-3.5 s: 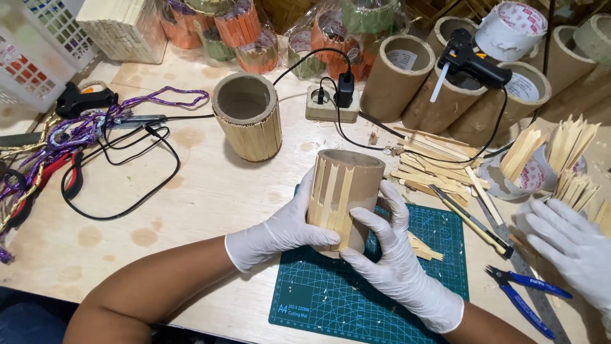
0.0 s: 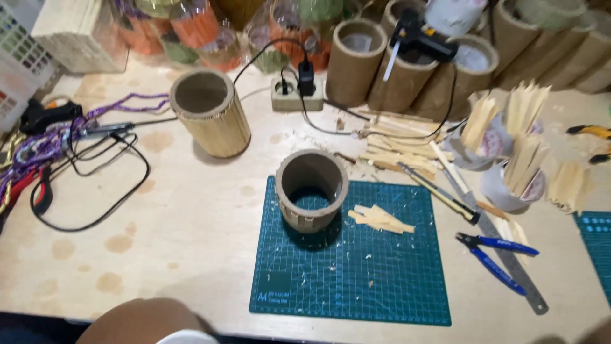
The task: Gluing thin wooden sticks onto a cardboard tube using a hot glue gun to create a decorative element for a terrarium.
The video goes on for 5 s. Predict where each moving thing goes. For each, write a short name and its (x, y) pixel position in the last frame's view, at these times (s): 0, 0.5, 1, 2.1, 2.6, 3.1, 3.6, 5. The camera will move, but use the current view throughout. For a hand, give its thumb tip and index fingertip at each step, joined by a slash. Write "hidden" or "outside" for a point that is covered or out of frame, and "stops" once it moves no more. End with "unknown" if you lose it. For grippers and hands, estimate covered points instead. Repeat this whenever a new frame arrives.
cardboard tube partly covered with sticks: (311, 192) (311, 192) (311, 192) (314, 185) (320, 185) (319, 184) (321, 187) (325, 190)
black hot glue gun with glue stick: (420, 37) (420, 37) (420, 37) (415, 33) (480, 14) (412, 238) (393, 233) (390, 238)

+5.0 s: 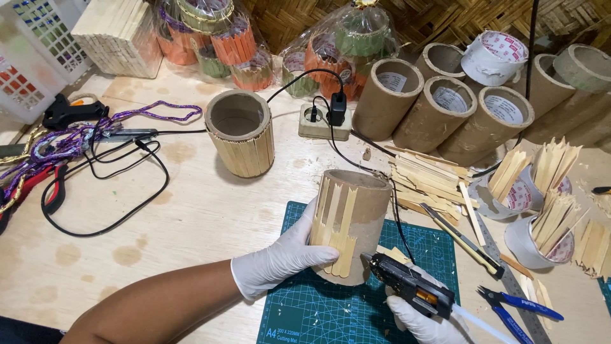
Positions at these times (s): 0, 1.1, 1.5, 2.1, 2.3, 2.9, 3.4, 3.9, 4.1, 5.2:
cardboard tube partly covered with sticks: (349, 226) (351, 227) (350, 227) (350, 226) (350, 227) (339, 216) (346, 230) stops
black hot glue gun with glue stick: (411, 285) (412, 285) (412, 286) (412, 284) (411, 284) (438, 231) (439, 77) stops
left hand: (337, 251)/(335, 192) (337, 251)/(337, 192) (338, 251)/(336, 192) (338, 251)/(335, 191) (338, 250)/(335, 192) (329, 238)/(337, 187) (336, 256)/(340, 196) (339, 256)/(342, 195) (336, 257)/(343, 194) (343, 260)/(335, 188)
right hand: (392, 301)/(404, 264) (390, 301)/(402, 264) (389, 299)/(400, 263) (389, 299)/(403, 264) (386, 296)/(394, 267) (455, 256)/(454, 234) (441, 89)/(450, 68) (597, 172)/(572, 155) (592, 213)/(564, 191) (584, 198)/(588, 189)

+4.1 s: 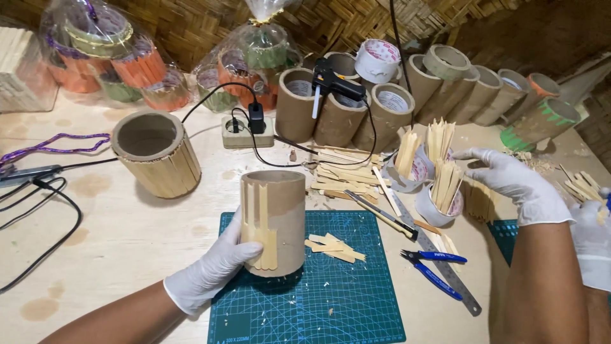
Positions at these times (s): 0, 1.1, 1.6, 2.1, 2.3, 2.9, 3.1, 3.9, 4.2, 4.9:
left hand: (260, 246)/(270, 193) (274, 250)/(261, 188) (265, 257)/(263, 191) (257, 248)/(266, 196) (259, 244)/(265, 196) (260, 243)/(264, 194) (262, 244)/(261, 194) (265, 249)/(263, 193) stops
right hand: (469, 173)/(449, 159) (463, 163)/(465, 155) unknown

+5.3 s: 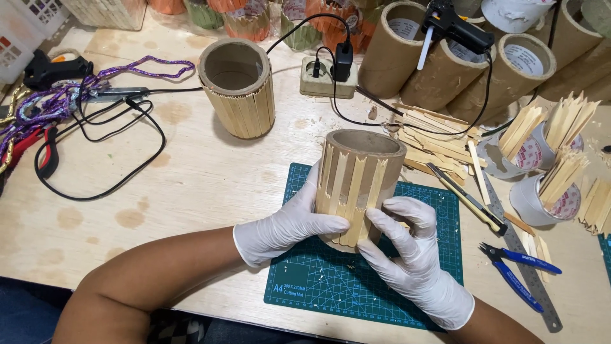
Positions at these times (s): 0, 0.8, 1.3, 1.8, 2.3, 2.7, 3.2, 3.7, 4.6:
cardboard tube partly covered with sticks: (359, 189) (347, 187) (346, 188) (347, 184) (350, 185) stops
black hot glue gun with glue stick: (455, 27) (455, 27) (450, 20) (514, 130) (423, 240) (420, 240) (416, 248) (412, 247) hidden
long notched wooden stick: (372, 201) (342, 188) (340, 191) (343, 187) (346, 184) (350, 193) (354, 194) stops
left hand: (346, 223)/(340, 154) (348, 217)/(332, 149) (342, 216)/(336, 152) (343, 214)/(333, 148) stops
right hand: (362, 239)/(376, 211) (385, 222)/(379, 203) (468, 55)/(453, 24) (491, 177)/(486, 150) (406, 255)/(393, 243) (404, 255)/(388, 246) (402, 261)/(388, 249) (402, 263)/(388, 254) unknown

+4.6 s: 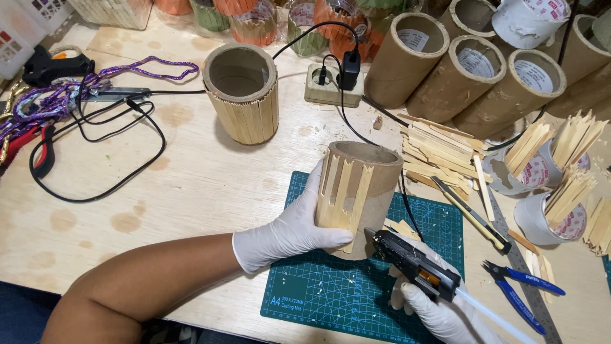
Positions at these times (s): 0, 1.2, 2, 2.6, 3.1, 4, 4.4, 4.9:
short wooden stick: hidden hidden hidden hidden (391, 227) (362, 226) stops
left hand: (355, 245)/(335, 157) (351, 237)/(332, 153) (347, 234)/(336, 156) (348, 232)/(333, 154) (346, 231)/(334, 153) (346, 232)/(333, 154) (352, 241)/(330, 153) (350, 239)/(328, 152)

